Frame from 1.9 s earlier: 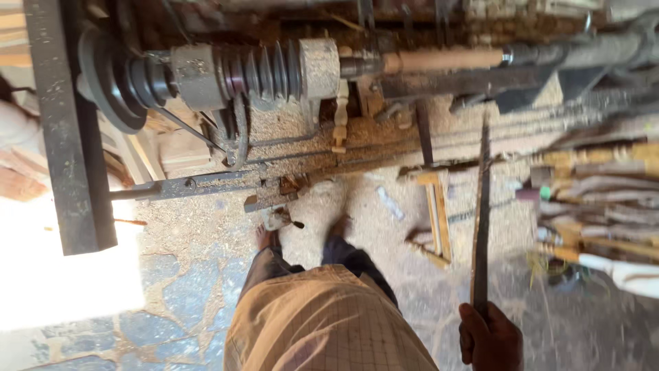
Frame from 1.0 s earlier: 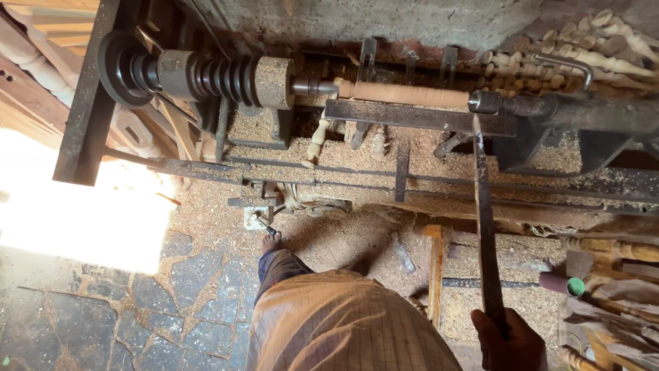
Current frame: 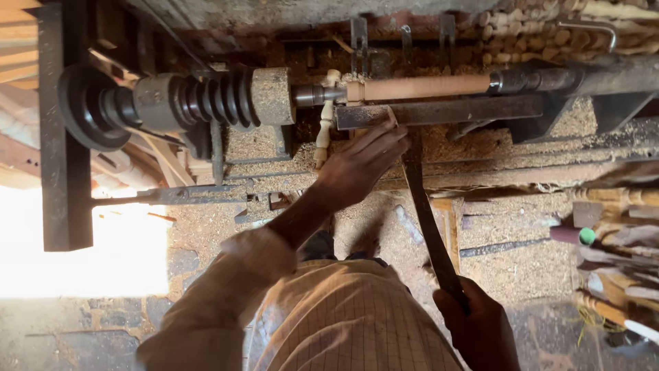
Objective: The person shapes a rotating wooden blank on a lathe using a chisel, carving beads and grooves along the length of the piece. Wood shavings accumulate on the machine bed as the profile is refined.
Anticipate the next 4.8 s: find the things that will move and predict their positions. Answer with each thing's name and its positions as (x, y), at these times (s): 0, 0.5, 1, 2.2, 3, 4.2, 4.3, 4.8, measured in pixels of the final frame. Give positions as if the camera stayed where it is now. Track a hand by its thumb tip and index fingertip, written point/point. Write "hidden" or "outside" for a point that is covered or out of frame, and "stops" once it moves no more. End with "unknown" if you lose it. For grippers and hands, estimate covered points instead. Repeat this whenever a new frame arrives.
long dark metal chisel: (427, 222) (415, 221) (422, 214) (413, 214) (414, 211) (454, 205) (455, 203) (454, 195)
left hand: (383, 163)/(399, 146) (394, 134)/(405, 131) (390, 130)/(404, 124) (385, 131)/(400, 123) (378, 129)/(400, 123) (407, 131)/(411, 122) (406, 129)/(411, 120) (399, 129)/(405, 118)
right hand: (436, 289)/(445, 284) (425, 299)/(440, 264) (443, 302)/(453, 263) (424, 296)/(440, 256) (427, 294)/(441, 254) (490, 274)/(492, 241) (494, 272)/(495, 238) (500, 258)/(497, 227)

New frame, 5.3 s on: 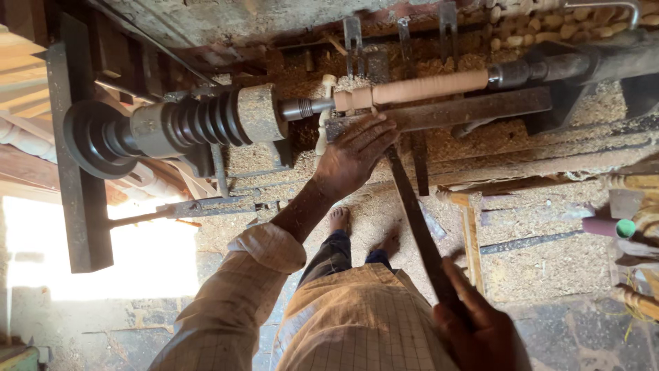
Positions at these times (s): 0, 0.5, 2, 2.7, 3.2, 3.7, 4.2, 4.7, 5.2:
long dark metal chisel: (416, 218) (392, 222) (429, 226) (517, 208) (545, 206) (545, 220) (507, 235) (477, 221) (467, 213)
pale finished wooden spindle: (325, 121) (325, 121) (325, 121) (346, 155) (364, 184) (424, 99) (426, 99) (424, 99) (402, 165)
left hand: (385, 149)/(396, 134) (379, 134)/(391, 133) (395, 145)/(410, 137) (324, 142)/(312, 142) (338, 210)/(332, 206) (410, 116)/(417, 88) (415, 110)/(422, 85) (414, 109)/(422, 86) (383, 166)/(394, 153)
right hand: (439, 303)/(450, 259) (393, 314)/(415, 273) (441, 313)/(455, 290) (553, 294)/(560, 283) (584, 294)/(598, 286) (550, 311)/(563, 303) (525, 330)/(538, 319) (492, 312)/(500, 299) (479, 299)/(493, 288)

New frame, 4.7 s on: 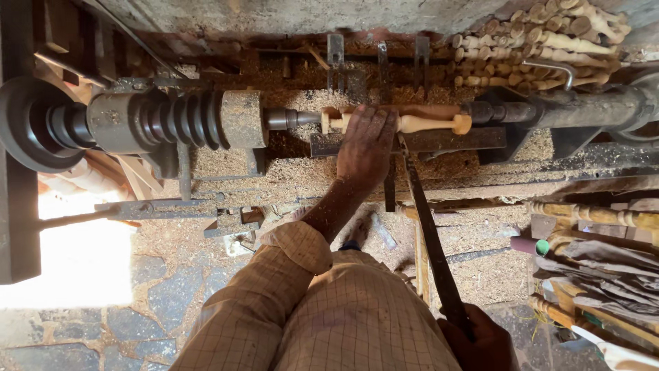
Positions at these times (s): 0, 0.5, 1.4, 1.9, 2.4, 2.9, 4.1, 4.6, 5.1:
long dark metal chisel: (431, 237) (426, 231) (412, 245) (413, 241) (396, 240) (413, 244) (425, 241) (442, 226) (454, 222)
pale finished wooden spindle: (396, 124) (378, 185) (295, 152) stops
left hand: (386, 131)/(396, 111) (358, 184)/(370, 173) (396, 170)/(412, 161) (391, 162)/(407, 159) (391, 164)/(404, 163) (391, 161)/(405, 157) (407, 165)/(417, 164) (411, 158)/(416, 154) (409, 156)/(415, 145)
right hand: (441, 321)/(448, 309) (433, 310)/(444, 299) (422, 317)/(436, 290) (430, 325)/(442, 296) (401, 325)/(419, 299) (433, 332)/(445, 298) (444, 328)/(452, 296) (482, 306)/(482, 275) (499, 286)/(496, 256)

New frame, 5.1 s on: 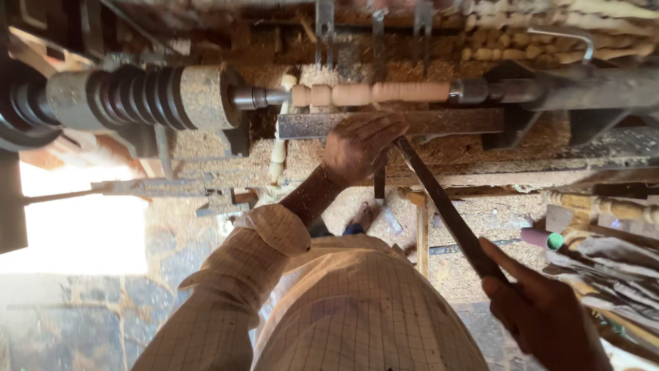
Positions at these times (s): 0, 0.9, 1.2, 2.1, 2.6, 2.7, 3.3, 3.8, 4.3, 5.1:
long dark metal chisel: (447, 211) (386, 223) (381, 224) (378, 231) (429, 217) (447, 210) (387, 233) (389, 231) (464, 206) (382, 233)
left hand: (398, 138)/(405, 126) (381, 144)/(393, 138) (384, 143)/(393, 136) (368, 139)/(381, 142) (380, 148)/(383, 135) (382, 148)/(381, 133) (370, 137)/(384, 137) (379, 141)/(387, 139) (375, 126)/(382, 121) (376, 137)/(387, 134)
right hand: (488, 284)/(490, 250) (381, 317)/(404, 282) (374, 314)/(398, 277) (373, 313)/(403, 279) (477, 318)/(485, 274) (494, 285)/(496, 243) (381, 325)/(408, 292) (380, 326)/(409, 291) (514, 277)/(515, 240) (369, 316)/(401, 279)

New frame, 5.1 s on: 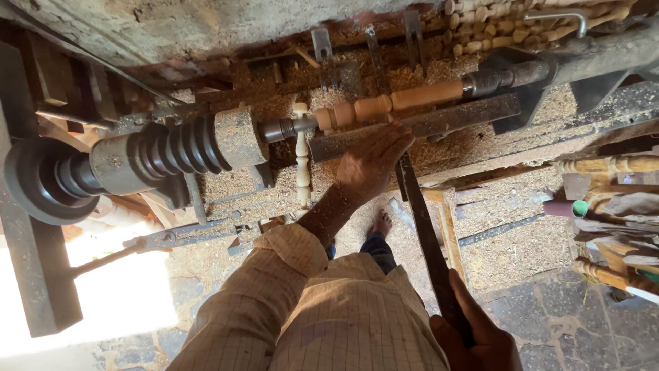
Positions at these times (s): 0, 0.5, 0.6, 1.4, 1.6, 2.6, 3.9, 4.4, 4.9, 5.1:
long dark metal chisel: (425, 232) (433, 226) (444, 223) (440, 223) (431, 233) (477, 197) (474, 181) (456, 197) (451, 215) (479, 202)
left hand: (400, 141)/(411, 137) (399, 138)/(408, 136) (398, 138)/(408, 134) (394, 137)/(404, 131) (400, 139)/(409, 134) (389, 145)/(403, 128) (389, 139)/(395, 129) (373, 138)/(384, 127) (402, 147)/(413, 135) (416, 145)/(416, 132)
right hand: (436, 316)/(456, 274) (456, 315)/(470, 270) (475, 313)/(488, 268) (475, 306)/(482, 262) (449, 316)/(464, 273) (542, 264)/(534, 223) (563, 241)/(542, 204) (527, 266)/(515, 226) (493, 297)/(497, 258) (534, 273)/(527, 236)

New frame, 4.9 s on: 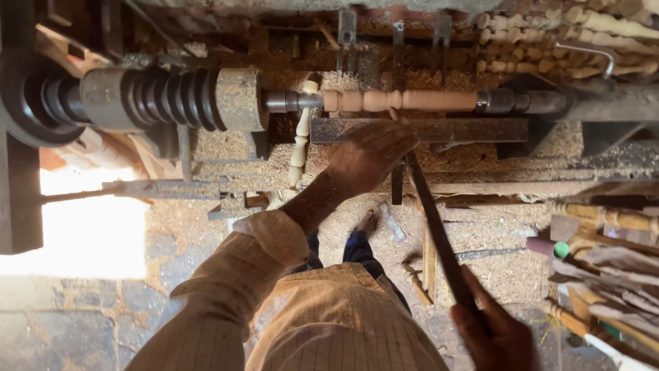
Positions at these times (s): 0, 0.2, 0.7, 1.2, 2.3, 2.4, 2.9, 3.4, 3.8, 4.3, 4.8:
long dark metal chisel: (435, 227) (464, 221) (405, 237) (389, 238) (398, 238) (419, 245) (475, 223) (479, 209) (469, 211) (404, 234) (380, 240)
left hand: (402, 149)/(416, 140) (416, 150)/(420, 137) (410, 154)/(416, 149) (393, 149)/(408, 147) (406, 148)/(417, 144) (417, 154)/(424, 150) (425, 157)/(436, 133) (425, 153)/(431, 127) (417, 148)/(422, 125) (398, 163)/(413, 149) (379, 151)/(404, 143)
right hand: (456, 314)/(469, 279) (500, 300)/(503, 263) (397, 327)/(424, 293) (373, 325)/(400, 288) (378, 320)/(408, 285) (408, 329)/(435, 291) (505, 298)/(512, 262) (527, 282)/(521, 245) (510, 283)/(507, 250) (416, 328)/(429, 290) (366, 327)/(391, 291)

